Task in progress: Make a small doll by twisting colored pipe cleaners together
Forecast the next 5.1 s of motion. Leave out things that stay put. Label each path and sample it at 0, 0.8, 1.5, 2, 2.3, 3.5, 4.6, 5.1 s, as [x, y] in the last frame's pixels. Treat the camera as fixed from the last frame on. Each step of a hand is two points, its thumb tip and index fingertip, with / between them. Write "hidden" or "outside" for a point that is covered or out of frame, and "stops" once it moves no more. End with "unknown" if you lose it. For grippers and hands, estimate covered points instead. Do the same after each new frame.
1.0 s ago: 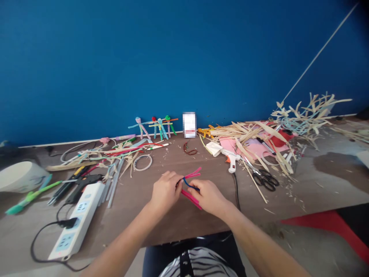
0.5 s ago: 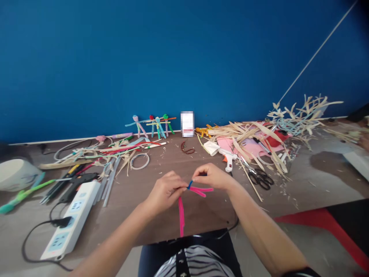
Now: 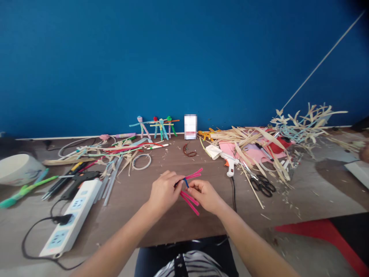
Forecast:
pink and blue pipe cleaner doll: [184, 182] [187, 184] [189, 185] [186, 180] [189, 185] [190, 190] [191, 190] [186, 179]
left hand: [181, 181]/[185, 179] [184, 185]/[188, 175] [192, 184]/[197, 185] [186, 179]/[188, 185] [186, 184]/[187, 188] [187, 189]/[191, 191] [185, 189]/[189, 191] [182, 180]/[186, 179]
right hand: [187, 190]/[187, 194] [188, 183]/[190, 188] [194, 184]/[190, 183] [198, 189]/[195, 188] [197, 186]/[194, 188] [195, 179]/[197, 180] [197, 179]/[197, 183] [190, 184]/[192, 195]

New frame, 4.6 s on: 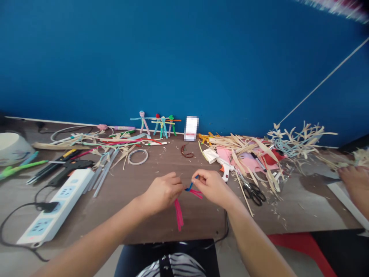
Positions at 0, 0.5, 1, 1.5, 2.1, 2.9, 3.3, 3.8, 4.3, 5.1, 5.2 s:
pink and blue pipe cleaner doll: [186, 190] [183, 179] [185, 187] [184, 182] [182, 184] [183, 181] [186, 185] [182, 181] [185, 186] [185, 182] [185, 183]
left hand: [181, 188]/[185, 191] [179, 179]/[182, 179] [179, 188]/[183, 189] [182, 183]/[185, 184] [180, 185]/[183, 187] [183, 179]/[185, 180] [182, 182]/[182, 185] [184, 181]/[186, 184] [182, 184]/[182, 187] [183, 181]/[186, 182] [183, 182]/[185, 182]
right hand: [194, 180]/[193, 183] [186, 185]/[187, 195] [195, 186]/[197, 195] [191, 178]/[189, 179] [189, 181]/[189, 189] [189, 190]/[185, 186] [191, 188]/[190, 192] [191, 177]/[190, 184] [191, 189]/[190, 193] [188, 189]/[186, 188] [188, 189]/[186, 188]

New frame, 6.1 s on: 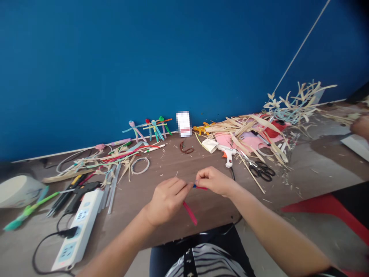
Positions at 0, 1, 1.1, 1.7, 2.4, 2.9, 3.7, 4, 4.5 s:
pink and blue pipe cleaner doll: [193, 186] [182, 194] [182, 194] [187, 183] [182, 196] [188, 189] [188, 186] [188, 188] [180, 202]
left hand: [185, 191]/[192, 186] [190, 186]/[189, 189] [191, 185]/[189, 188] [187, 183]/[189, 186] [192, 189]/[191, 191] [187, 188]/[190, 193] [189, 185]/[190, 187] [193, 186]/[193, 190] [193, 197]/[193, 201]
right hand: [196, 184]/[199, 188] [193, 183]/[190, 181] [193, 182]/[192, 183] [195, 181]/[195, 186] [194, 188]/[194, 187] [195, 187]/[193, 185] [193, 183]/[194, 182] [194, 184]/[193, 180] [195, 195]/[194, 193]

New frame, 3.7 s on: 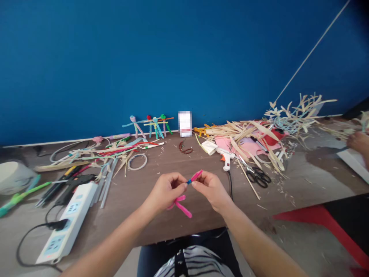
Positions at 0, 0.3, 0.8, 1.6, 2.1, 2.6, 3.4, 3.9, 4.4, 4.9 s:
pink and blue pipe cleaner doll: [186, 186] [186, 188] [178, 201] [189, 188] [185, 187] [191, 191] [196, 178] [198, 174] stops
white hot glue gun: [226, 156] [226, 156] [226, 156] [226, 156] [226, 156] [226, 156] [226, 155] [236, 160] [223, 164] [222, 164]
left hand: [187, 185]/[187, 187] [191, 186]/[191, 190] [191, 197]/[190, 201] [186, 190]/[186, 197] [186, 188]/[189, 190] [185, 194]/[190, 194] [193, 179]/[196, 178] [196, 175]/[198, 172] stops
right hand: [191, 183]/[192, 183] [192, 184]/[192, 181] [193, 195]/[192, 194] [194, 186]/[194, 191] [195, 184]/[193, 186] [197, 190]/[193, 190] [225, 161]/[230, 161] [238, 169]/[238, 166] [231, 175]/[229, 167] [232, 175]/[229, 167]

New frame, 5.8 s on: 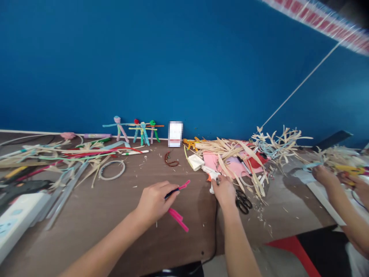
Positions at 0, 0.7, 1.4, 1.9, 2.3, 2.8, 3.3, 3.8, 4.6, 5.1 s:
pink and blue pipe cleaner doll: [174, 192] [175, 199] [158, 196] [157, 197] [155, 203] [156, 203] [154, 202] [145, 203] stops
light green pipe cleaner: hidden hidden hidden hidden hidden hidden hidden hidden [58, 134] outside
left hand: [176, 192]/[179, 188] [173, 201]/[173, 201] [153, 200]/[152, 200] [152, 197]/[149, 201] [146, 203]/[154, 191] [153, 205]/[163, 194] [152, 207]/[160, 199] [113, 160]/[117, 160] [82, 138]/[82, 135] [71, 139]/[83, 119]
right hand: [214, 178]/[215, 176] [175, 196]/[177, 199] [167, 189]/[170, 192] [166, 195]/[165, 198] [162, 197]/[162, 200] [159, 200]/[160, 206] [160, 200]/[163, 208] [163, 196]/[164, 191] [168, 192]/[167, 190] [174, 189]/[172, 187]

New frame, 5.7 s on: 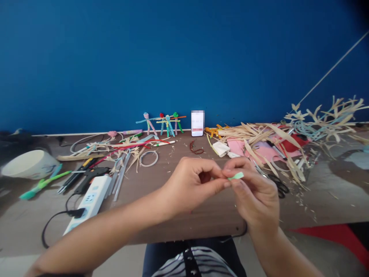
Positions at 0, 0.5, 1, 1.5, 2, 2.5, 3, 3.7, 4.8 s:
pink and blue pipe cleaner doll: [185, 185] [189, 185] [190, 191] [190, 194] [191, 192] [192, 191] [193, 191] [192, 191] [193, 188]
light green pipe cleaner: [236, 177] [237, 206] [203, 177] [198, 181] hidden hidden hidden hidden [243, 202]
left hand: [231, 182]/[226, 186] [187, 184]/[187, 181] [196, 184]/[197, 186] [195, 184]/[195, 185] [196, 185]/[195, 182] [199, 185]/[197, 182] [199, 185]/[198, 183] [198, 185]/[197, 182] [198, 186]/[196, 185]
right hand: [232, 180]/[225, 176] [220, 173]/[216, 171] [205, 178]/[202, 177] [199, 183]/[197, 183] [199, 184]/[199, 185] [200, 184]/[199, 185] [200, 185]/[201, 184] [200, 184]/[201, 186] [204, 186]/[199, 188]

